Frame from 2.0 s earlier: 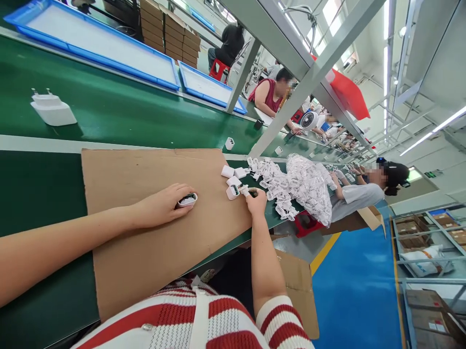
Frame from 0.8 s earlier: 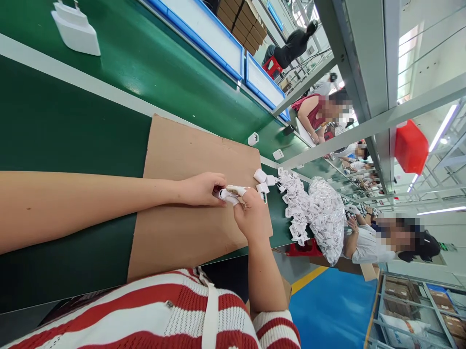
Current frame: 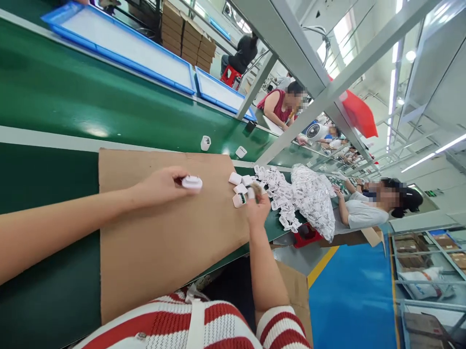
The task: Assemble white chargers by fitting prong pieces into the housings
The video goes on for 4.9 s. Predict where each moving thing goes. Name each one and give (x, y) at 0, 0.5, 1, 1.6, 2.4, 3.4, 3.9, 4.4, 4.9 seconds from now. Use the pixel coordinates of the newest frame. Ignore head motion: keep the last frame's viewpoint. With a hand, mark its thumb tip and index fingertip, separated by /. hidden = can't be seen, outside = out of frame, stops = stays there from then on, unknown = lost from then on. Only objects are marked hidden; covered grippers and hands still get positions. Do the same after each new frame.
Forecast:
white charger housing: (191, 183) (154, 124) (154, 124) (154, 124) (154, 124) (154, 124) (154, 124) (154, 124) hidden
white charger housing: (205, 142) (205, 142) (204, 170) (202, 206) (200, 205) (200, 206) (204, 205) (87, 107) (64, 108)
white charger housing: (241, 151) (241, 151) (241, 151) (241, 151) (241, 151) (241, 151) (241, 151) (241, 151) (141, 126)
white prong piece: (192, 179) (152, 117) (152, 117) (152, 117) (152, 117) (152, 117) (152, 117) (152, 117) hidden
white prong piece: hidden hidden (268, 212) (214, 205) (206, 204) (205, 204) (208, 202) (86, 100) (57, 94)
left hand: (200, 188)/(193, 183) (170, 128)/(142, 102) unknown
right hand: (247, 191)/(248, 182) (260, 194)/(257, 186) (264, 207)/(263, 206) (218, 205)/(220, 198) (216, 208)/(211, 196) (218, 209)/(207, 203) (213, 209)/(215, 193) (264, 191)/(263, 184) (260, 192)/(261, 189)

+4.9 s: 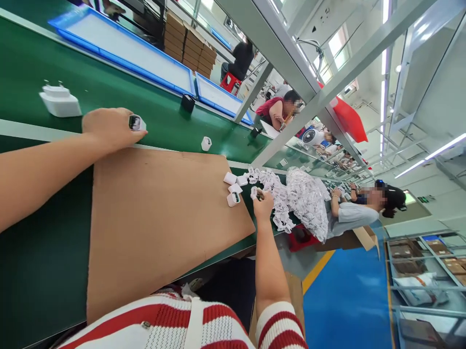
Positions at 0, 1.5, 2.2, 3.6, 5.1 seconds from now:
white charger housing: (137, 123) (196, 211) (196, 205) (56, 98) (56, 98)
white prong piece: (255, 193) (41, 180) (188, 196) (48, 83) (48, 83)
left hand: (157, 134)/(132, 121) (196, 216)/(189, 216) (198, 209)/(196, 205) unknown
right hand: (254, 192)/(255, 189) (211, 211)/(198, 210) (218, 203)/(219, 190) (224, 213)/(226, 205) (218, 197)/(219, 183)

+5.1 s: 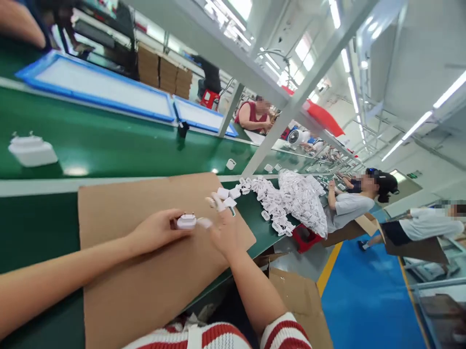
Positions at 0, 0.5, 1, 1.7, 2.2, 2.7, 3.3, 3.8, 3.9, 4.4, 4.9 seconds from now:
white charger housing: (231, 164) (231, 164) (231, 164) (217, 163) (190, 215) (171, 234) (159, 225) (152, 226) (152, 226) (169, 224) (171, 179)
white prong piece: hidden hidden hidden (258, 182) (232, 203) (189, 233) (156, 225) (149, 225) (149, 225) (172, 221) (171, 174)
bunch of white charger housings: (226, 198) (224, 202) (216, 199) (221, 202) stops
right hand: (212, 215)/(211, 200) (236, 202)/(232, 193) (217, 203)/(220, 196) (241, 188)/(239, 183) (217, 204)/(215, 198) (192, 213)/(189, 202) (189, 222)/(171, 217) (191, 222)/(174, 223) (191, 221)/(177, 224) (187, 222)/(180, 225) (239, 190)/(238, 184)

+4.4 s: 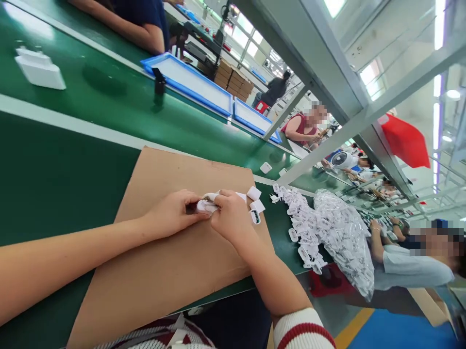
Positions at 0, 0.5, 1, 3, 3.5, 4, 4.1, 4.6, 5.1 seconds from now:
white charger housing: (203, 206) (216, 162) (161, 123) stops
white charger housing: (266, 168) (266, 168) (266, 168) (217, 203) (204, 166) (194, 138) stops
white charger housing: hidden (294, 174) (294, 174) (294, 174) (294, 174) (244, 156) (244, 157) (224, 207) (215, 204)
white prong piece: (208, 203) (218, 157) (160, 114) stops
white prong piece: hidden hidden (281, 190) (220, 198) (207, 161) (197, 131) stops
white prong piece: hidden hidden hidden hidden hidden hidden (271, 190) (239, 197) (220, 205)
left hand: (211, 213)/(202, 213) (212, 169)/(206, 157) (247, 151)/(234, 138) (222, 208)/(214, 204) unknown
right hand: (215, 211)/(208, 212) (272, 196)/(273, 190) (274, 194)/(274, 186) (228, 202)/(227, 192) (273, 198)/(274, 194) unknown

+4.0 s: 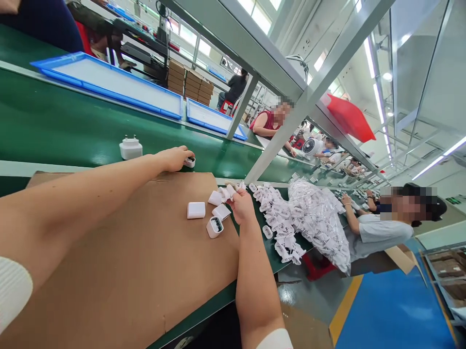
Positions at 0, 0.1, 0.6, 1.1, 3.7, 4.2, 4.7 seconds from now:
white charger housing: (189, 161) (186, 162) (155, 229) (145, 228) hidden hidden (105, 143)
white prong piece: hidden (227, 193) (180, 210) (160, 226) hidden hidden (104, 134)
pile of loose white prong pieces: (278, 221) (278, 221) (278, 221) (278, 221) (270, 207) (266, 203) (255, 218)
left hand: (188, 165)/(195, 160) (186, 163)/(190, 159) (166, 235)/(168, 226) (168, 233)/(159, 235) unknown

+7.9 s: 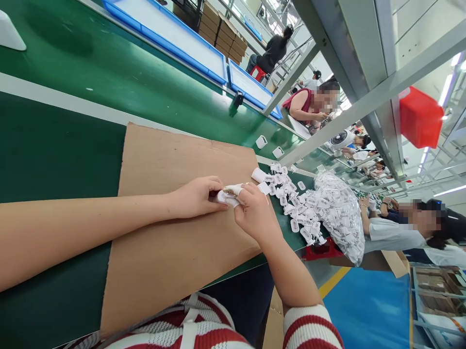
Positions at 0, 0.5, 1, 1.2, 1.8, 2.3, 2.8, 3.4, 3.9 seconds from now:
white charger housing: (222, 197) (221, 194) (191, 156) (179, 141) (145, 97) stops
white charger housing: (261, 142) (261, 142) (261, 142) (261, 142) (250, 153) (235, 199) (231, 197) (227, 197) (230, 197)
white prong piece: (228, 196) (226, 192) (195, 152) (182, 135) (143, 85) stops
white prong piece: hidden hidden hidden (275, 176) (283, 182) (251, 192) (239, 190) (230, 194) (231, 192)
right hand: (239, 202)/(225, 197) (240, 200)/(235, 188) (274, 187)/(267, 179) (275, 182)/(275, 179) (285, 184)/(286, 178) (253, 192)/(253, 181) (239, 189)/(240, 175) (239, 198)/(229, 190) (238, 199)/(228, 190)

